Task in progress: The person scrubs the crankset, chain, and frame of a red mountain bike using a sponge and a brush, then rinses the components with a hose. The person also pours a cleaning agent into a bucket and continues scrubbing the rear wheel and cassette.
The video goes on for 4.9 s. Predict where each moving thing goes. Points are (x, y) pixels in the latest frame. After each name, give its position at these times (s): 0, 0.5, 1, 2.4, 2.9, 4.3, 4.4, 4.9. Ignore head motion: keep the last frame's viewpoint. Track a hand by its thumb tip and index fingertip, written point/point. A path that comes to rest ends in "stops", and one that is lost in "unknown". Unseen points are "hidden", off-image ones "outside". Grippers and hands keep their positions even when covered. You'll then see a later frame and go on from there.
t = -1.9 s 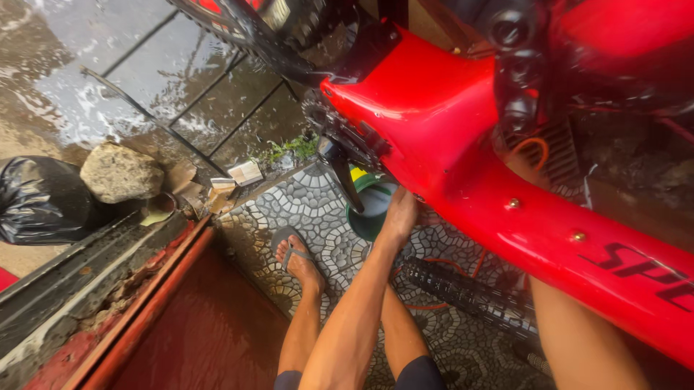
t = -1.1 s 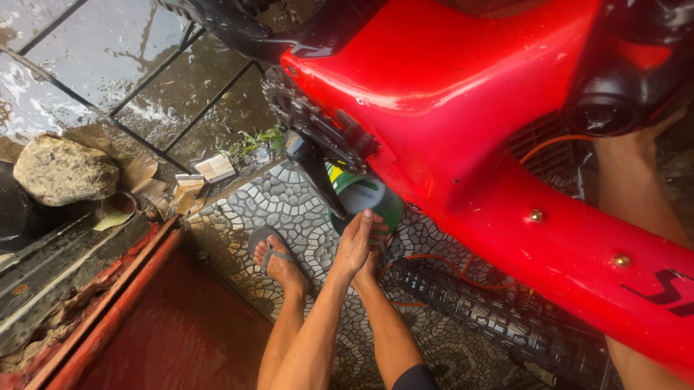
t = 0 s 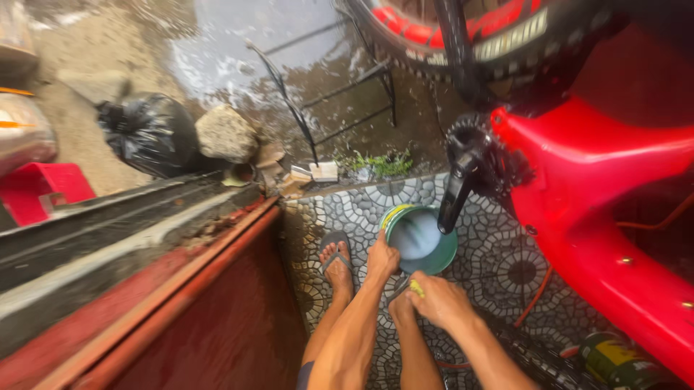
green plastic bucket with yellow label: (419, 238) (333, 289) hidden hidden outside outside outside outside
yellow sponge: (416, 288) (347, 253) hidden hidden hidden hidden hidden hidden
left hand: (391, 251)/(384, 231) (294, 277)/(270, 211) unknown
right hand: (410, 295)/(416, 279) (366, 273)/(357, 234) (441, 171)/(437, 154) outside outside (265, 7)/(283, 16) (269, 7)/(285, 14) (269, 6)/(276, 11)

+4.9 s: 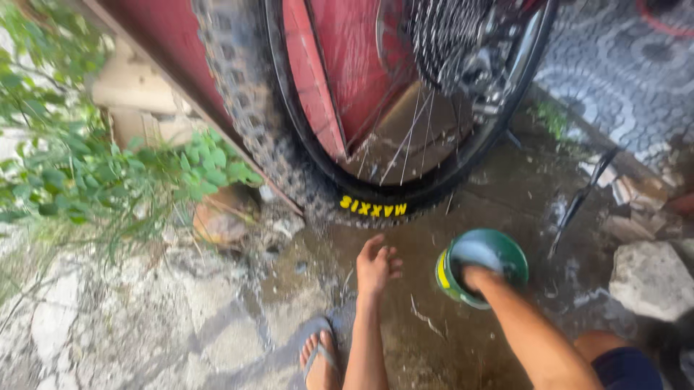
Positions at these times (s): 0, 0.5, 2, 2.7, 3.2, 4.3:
blue scrub brush: hidden (476, 303) (469, 286) (467, 286) (473, 287) (475, 69)
left hand: (384, 250)/(382, 237) (364, 243)/(357, 228) (494, 111)/(482, 44) (511, 95)/(490, 59) (475, 99)/(470, 54) (454, 88)/(461, 70)
right hand: (471, 280)/(467, 278) (479, 290)/(476, 293) (476, 291)/(472, 279) (476, 293)/(470, 283) (472, 284)/(480, 267) (488, 86)/(501, 79)

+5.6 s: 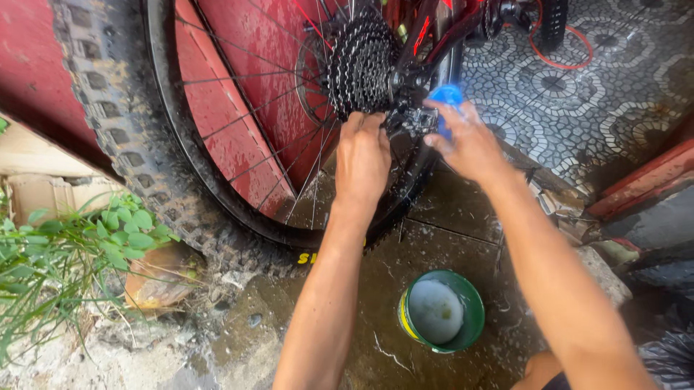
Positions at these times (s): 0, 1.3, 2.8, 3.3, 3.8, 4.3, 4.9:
blue scrub brush: (446, 108) (432, 102) (415, 145) (449, 152) (436, 127) (400, 102) (408, 90)
left hand: (380, 134)/(381, 116) (427, 154)/(422, 147) (410, 103)/(381, 106) (411, 101)/(385, 106) (409, 104)/(390, 112) (391, 122)/(389, 110) (391, 120)/(389, 107)
right hand: (430, 141)/(438, 103) (429, 137)/(431, 108) (420, 172)/(422, 159) (430, 166)/(435, 159) (444, 132)/(443, 134) (398, 104)/(408, 101) (410, 93)/(423, 93)

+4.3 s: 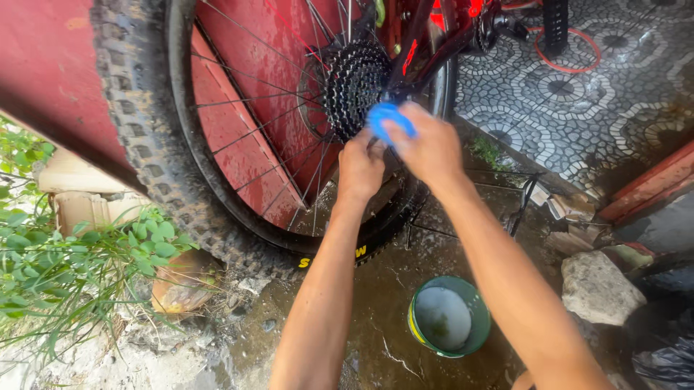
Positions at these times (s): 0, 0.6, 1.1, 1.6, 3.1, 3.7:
blue scrub brush: (390, 122) (398, 111) (398, 122) (430, 320) hidden (447, 322)
left hand: (385, 140)/(384, 129) (384, 138)/(383, 127) (383, 142)/(388, 138) (394, 222)/(397, 215) (238, 264)/(256, 247) (234, 266)/(243, 244)
right hand: (389, 125)/(399, 122) (400, 114)/(412, 114) (400, 130)/(414, 131) (432, 323)/(433, 313) (434, 319)/(435, 305) (437, 322)/(434, 300)

